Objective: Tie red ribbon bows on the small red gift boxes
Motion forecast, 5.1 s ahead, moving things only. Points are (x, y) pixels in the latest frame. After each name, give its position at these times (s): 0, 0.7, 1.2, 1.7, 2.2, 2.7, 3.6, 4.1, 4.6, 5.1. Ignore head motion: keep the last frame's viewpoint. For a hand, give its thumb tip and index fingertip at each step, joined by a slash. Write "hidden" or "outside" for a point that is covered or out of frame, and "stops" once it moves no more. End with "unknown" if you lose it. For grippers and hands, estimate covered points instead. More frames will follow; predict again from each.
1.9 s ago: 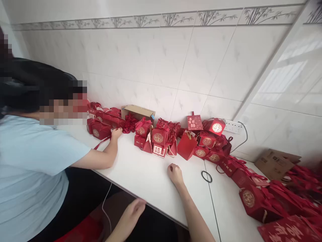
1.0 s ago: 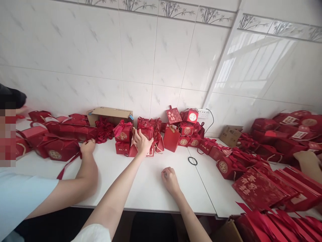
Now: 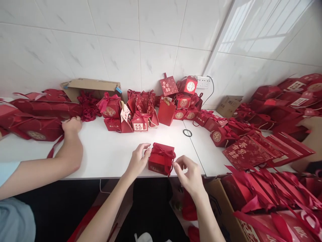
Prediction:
left hand: (149, 149)/(151, 148) (157, 164)/(152, 174) (159, 151)/(162, 152) (161, 153)/(162, 155) stops
right hand: (173, 161)/(175, 166) (165, 168)/(167, 163) (161, 167)/(156, 167) (160, 168)/(156, 168) (159, 169)/(155, 171) (159, 177)/(155, 180) (169, 150)/(169, 151) (167, 149)/(169, 148) (169, 147)/(170, 148) (168, 150)/(167, 150)

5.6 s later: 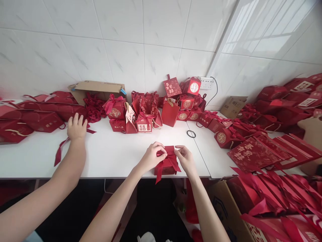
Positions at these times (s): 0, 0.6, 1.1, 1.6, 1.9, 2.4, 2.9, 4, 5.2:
left hand: (166, 154)/(166, 156) (166, 154)/(166, 155) (157, 151)/(158, 148) (158, 152)/(156, 156) (156, 156)/(159, 153) (159, 152)/(158, 152) (157, 152)/(156, 153) (158, 151)/(157, 156) (159, 152)/(152, 160)
right hand: (176, 148)/(176, 149) (165, 169)/(159, 167) (176, 170)/(171, 166) (166, 155)/(165, 152) (167, 156)/(165, 154) (167, 156)/(165, 153) (167, 156)/(165, 153) (175, 150)/(177, 156) (156, 174)/(155, 163)

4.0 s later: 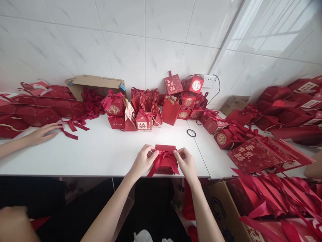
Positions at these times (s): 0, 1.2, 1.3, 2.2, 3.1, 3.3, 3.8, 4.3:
left hand: (158, 151)/(156, 155) (158, 151)/(151, 159) (158, 151)/(151, 159) (165, 153)/(166, 156) (165, 153)/(166, 155) (165, 152)/(164, 151) (157, 148)/(153, 155) (157, 150)/(152, 158)
right hand: (175, 150)/(177, 156) (155, 174)/(154, 162) (156, 168)/(152, 161) (162, 173)/(156, 177) (177, 168)/(184, 178) (188, 155)/(187, 166) (175, 148)/(178, 156) (180, 150)/(180, 157)

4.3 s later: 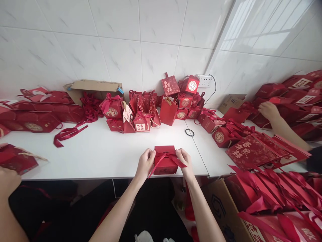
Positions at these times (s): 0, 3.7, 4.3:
small red gift box with cream label and gold characters: (142, 124) (140, 119) (158, 154)
left hand: (155, 150)/(151, 159) (148, 124)/(132, 120) (151, 169)/(148, 159)

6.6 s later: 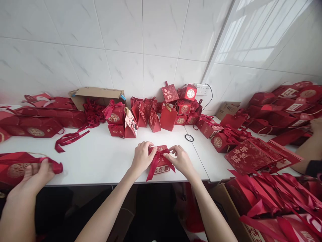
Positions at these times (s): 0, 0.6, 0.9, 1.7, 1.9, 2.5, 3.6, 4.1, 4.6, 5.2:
left hand: (155, 147)/(154, 148) (149, 152)/(150, 152) (149, 151)/(150, 152) (158, 152)/(161, 154) (158, 154)/(160, 154) (158, 153)/(160, 154) (150, 153)/(147, 162) (153, 153)/(149, 161) (161, 159)/(153, 156) (156, 160)/(156, 149)
right hand: (166, 152)/(169, 153) (167, 148)/(170, 155) (169, 150)/(170, 151) (161, 178)/(158, 175) (174, 166)/(172, 176) (173, 162)/(173, 176) (171, 150)/(173, 157) (164, 163)/(164, 147) (164, 161)/(165, 148) (170, 171)/(167, 150)

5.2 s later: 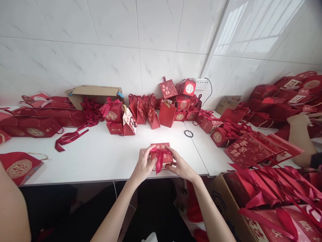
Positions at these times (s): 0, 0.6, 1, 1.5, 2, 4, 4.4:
small red gift box with cream label and gold characters: (161, 157) (160, 156) (173, 161) (252, 205) outside hidden hidden
triangular red gift box with cartoon couple print: (129, 121) (129, 121) (129, 121) (129, 121) hidden (128, 122) (144, 145)
left hand: (155, 156)/(155, 146) (163, 161)/(149, 146) (173, 172)/(158, 154) (237, 190)/(233, 186) (263, 239)/outside (126, 119)/(123, 119) (136, 141)/(136, 142)
right hand: (169, 167)/(165, 146) (159, 162)/(165, 140) (174, 174)/(175, 149) (242, 221)/(247, 196) unknown

